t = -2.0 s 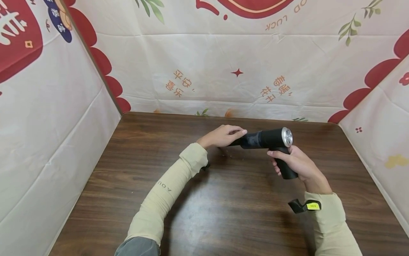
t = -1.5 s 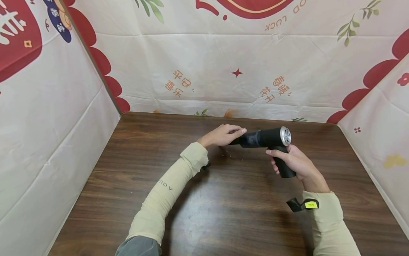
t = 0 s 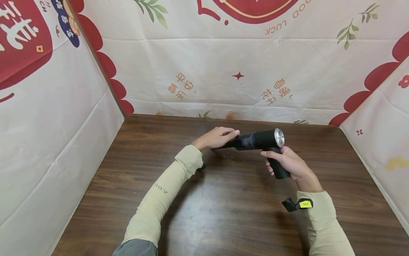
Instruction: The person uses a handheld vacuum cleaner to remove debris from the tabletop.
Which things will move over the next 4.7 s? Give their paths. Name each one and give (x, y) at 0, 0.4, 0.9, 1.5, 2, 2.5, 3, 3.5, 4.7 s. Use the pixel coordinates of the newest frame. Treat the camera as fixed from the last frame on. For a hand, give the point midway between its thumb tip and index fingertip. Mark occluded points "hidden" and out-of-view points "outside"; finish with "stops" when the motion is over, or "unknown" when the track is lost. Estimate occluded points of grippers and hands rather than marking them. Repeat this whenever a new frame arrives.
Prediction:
black handheld vacuum cleaner: (264, 141) (263, 141) (263, 141) (273, 145) (279, 147) (284, 149) (287, 149) (285, 149) (288, 151)
left hand: (246, 134) (245, 134) (245, 135) (252, 139) (256, 141) (261, 143) (264, 144) stops
right hand: (268, 155) (268, 155) (268, 155) (278, 160) (285, 163) (289, 165) (293, 165) stops

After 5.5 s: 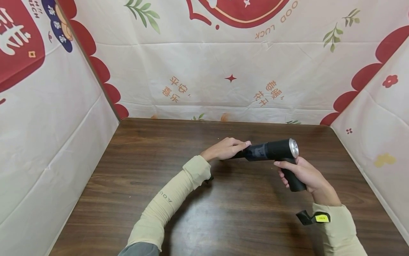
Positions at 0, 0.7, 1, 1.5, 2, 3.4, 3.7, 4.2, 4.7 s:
black handheld vacuum cleaner: (277, 151) (278, 151) (283, 152) (284, 154) (286, 153) (288, 150) (285, 150) (285, 149) (295, 152)
left hand: (257, 144) (257, 144) (260, 145) (262, 147) (264, 145) (267, 142) (264, 141) (264, 142) (273, 144)
right hand: (282, 166) (283, 166) (287, 168) (289, 170) (291, 169) (292, 165) (289, 164) (289, 164) (299, 167)

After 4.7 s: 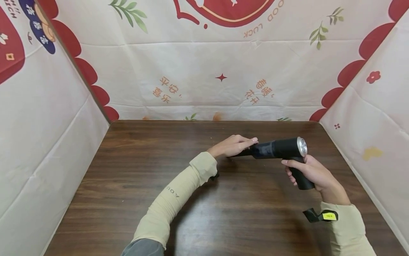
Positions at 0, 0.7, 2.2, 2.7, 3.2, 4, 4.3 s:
black handheld vacuum cleaner: (286, 149) (293, 154) (286, 149) (281, 146) (280, 144) (280, 141) (279, 141)
left hand: (264, 142) (270, 145) (264, 139) (260, 136) (261, 135) (262, 131) (261, 131)
right hand: (290, 164) (298, 169) (290, 164) (286, 161) (284, 158) (284, 154) (284, 154)

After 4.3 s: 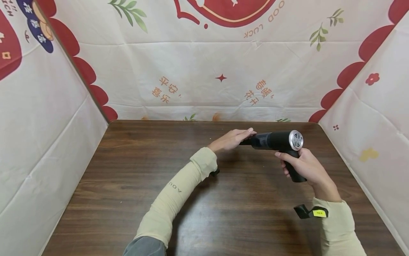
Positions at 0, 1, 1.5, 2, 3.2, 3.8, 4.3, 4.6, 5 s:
black handheld vacuum cleaner: (279, 142) (279, 140) (268, 135) (259, 133) (255, 135) (255, 137) (256, 138) (256, 138) (258, 141)
left hand: (261, 132) (247, 130) (235, 127) (231, 126) (232, 131) (232, 134) (233, 134) (233, 134) (233, 137)
right hand: (284, 155) (282, 153) (273, 148) (263, 145) (261, 147) (261, 149) (262, 151) (262, 151) (264, 154)

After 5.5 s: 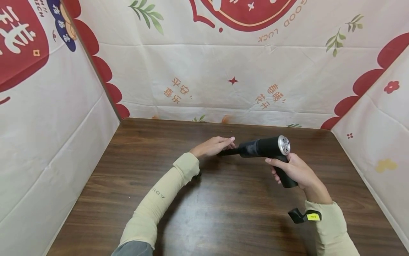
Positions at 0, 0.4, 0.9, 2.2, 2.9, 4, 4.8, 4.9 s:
black handheld vacuum cleaner: (268, 148) (272, 149) (278, 150) (281, 150) (283, 147) (283, 146) (280, 140) (276, 139)
left hand: (242, 144) (245, 144) (250, 144) (250, 144) (254, 139) (255, 139) (249, 132) (248, 131)
right hand: (274, 162) (277, 163) (282, 163) (287, 165) (288, 161) (288, 160) (283, 154) (281, 154)

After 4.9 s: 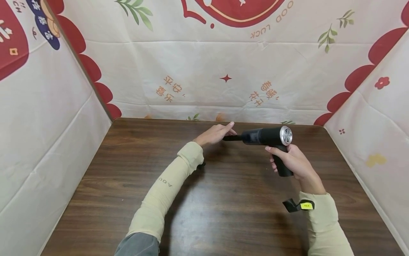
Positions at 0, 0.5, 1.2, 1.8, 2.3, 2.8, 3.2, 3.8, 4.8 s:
black handheld vacuum cleaner: (270, 137) (260, 132) (254, 134) (259, 139) (270, 143) (271, 145) (271, 145) (271, 147) (273, 150)
left hand: (242, 130) (235, 125) (230, 128) (231, 133) (239, 139) (241, 141) (241, 141) (237, 144) (238, 149)
right hand: (275, 151) (264, 145) (259, 146) (265, 152) (276, 158) (277, 159) (277, 159) (278, 163) (280, 163)

